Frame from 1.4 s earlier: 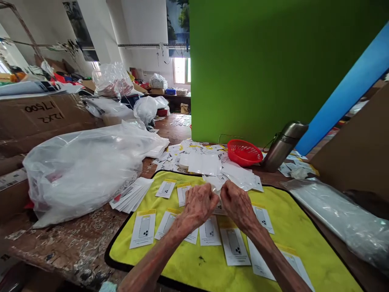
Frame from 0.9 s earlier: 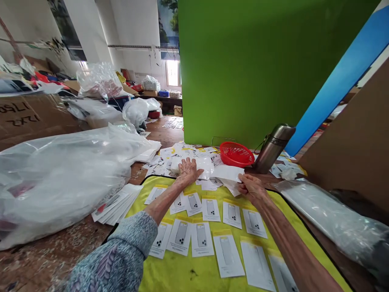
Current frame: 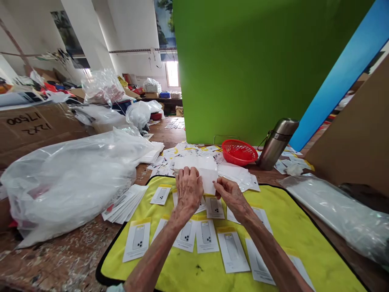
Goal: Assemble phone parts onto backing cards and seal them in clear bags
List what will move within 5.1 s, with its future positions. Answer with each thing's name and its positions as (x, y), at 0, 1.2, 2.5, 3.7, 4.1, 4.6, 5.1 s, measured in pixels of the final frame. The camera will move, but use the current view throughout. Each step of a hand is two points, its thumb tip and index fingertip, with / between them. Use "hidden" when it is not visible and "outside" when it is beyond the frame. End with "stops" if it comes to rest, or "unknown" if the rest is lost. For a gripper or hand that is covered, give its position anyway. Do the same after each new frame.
clear bag with white card: (205, 180) (206, 174) (229, 172) stops
clear bag with white card: hidden hidden (201, 167) (207, 183) (207, 185) (206, 180) (206, 179)
left hand: (198, 178)/(199, 178) (212, 184)/(211, 192) (200, 169)/(196, 168) (208, 180)/(205, 186) (213, 182)/(209, 190) (204, 188)/(205, 195) (205, 189)/(206, 196)
right hand: (212, 182)/(215, 190) (213, 188)/(212, 195) (232, 168)/(244, 174) (209, 186)/(215, 195) (205, 189)/(215, 198) (209, 190)/(209, 197) (212, 188)/(207, 195)

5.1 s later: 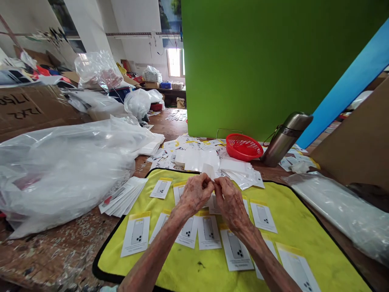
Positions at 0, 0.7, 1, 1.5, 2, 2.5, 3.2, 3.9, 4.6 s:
clear bag with white card: (210, 174) (229, 166) (237, 167) (238, 167) (238, 167) (238, 167) (238, 167) hidden hidden
clear bag with white card: hidden hidden (205, 160) (208, 165) (211, 173) (211, 176) (215, 180) (233, 166) (235, 166)
left hand: (210, 185)/(211, 191) (209, 170)/(204, 176) (203, 166)/(201, 161) (202, 166)/(202, 166) (218, 176)/(211, 183) (212, 179)/(210, 187) (209, 187)/(207, 194) (205, 167)/(202, 161) (202, 159)/(203, 161)
right hand: (216, 184)/(211, 190) (240, 163)/(245, 170) (252, 167)/(253, 167) (216, 175)/(218, 173) (213, 180)/(218, 191) (212, 180)/(214, 189) (221, 183)/(221, 189) (248, 167)/(250, 167) (229, 178)/(226, 170)

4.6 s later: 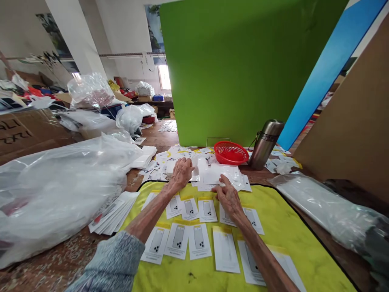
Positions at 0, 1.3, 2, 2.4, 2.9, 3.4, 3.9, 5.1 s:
clear bag with white card: (185, 166) (196, 191) (199, 192) (203, 192) (220, 173) stops
clear bag with white card: hidden hidden hidden hidden hidden (191, 169) (189, 171) (190, 178)
left hand: (192, 169)/(193, 171) (203, 188)/(197, 194) (199, 195)/(196, 201) (200, 191)/(195, 200) (189, 177)/(188, 166) (190, 164)/(187, 164) (179, 158)/(179, 160) (183, 174)/(182, 173)
right hand: (217, 185)/(215, 178) (201, 191)/(205, 201) (204, 195)/(209, 204) (215, 187)/(220, 196) (235, 174)/(234, 170) (208, 170)/(210, 163) (206, 168)/(203, 164) (201, 176)/(204, 182)

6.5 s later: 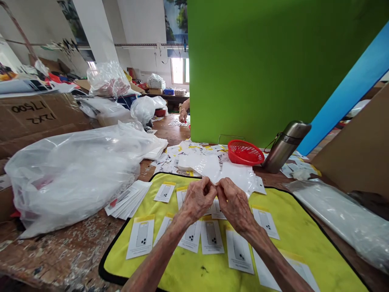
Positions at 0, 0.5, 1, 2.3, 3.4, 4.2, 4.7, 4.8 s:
clear bag with white card: (212, 174) (233, 171) (234, 175) (244, 172) (244, 172) hidden hidden hidden
clear bag with white card: hidden hidden (204, 164) (210, 172) (218, 171) (238, 173) stops
left hand: (212, 189)/(209, 195) (209, 183)/(204, 189) (199, 172)/(201, 164) (205, 167)/(207, 164) (214, 177)/(213, 185) (230, 190)/(230, 180) (223, 183)/(220, 180) (215, 194)/(213, 191)
right hand: (220, 186)/(218, 193) (239, 172)/(243, 178) (251, 181)/(249, 177) (221, 173)/(226, 180) (221, 178)/(217, 183) (247, 184)/(248, 172) (258, 196)/(256, 186) (270, 213)/(266, 207)

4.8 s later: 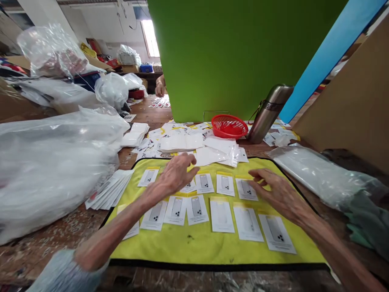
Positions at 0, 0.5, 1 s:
left hand: (197, 171)/(196, 169) (194, 245)/(191, 223) (181, 232)/(182, 214)
right hand: (249, 180)/(246, 175) (257, 248)/(251, 233) outside/(365, 274)

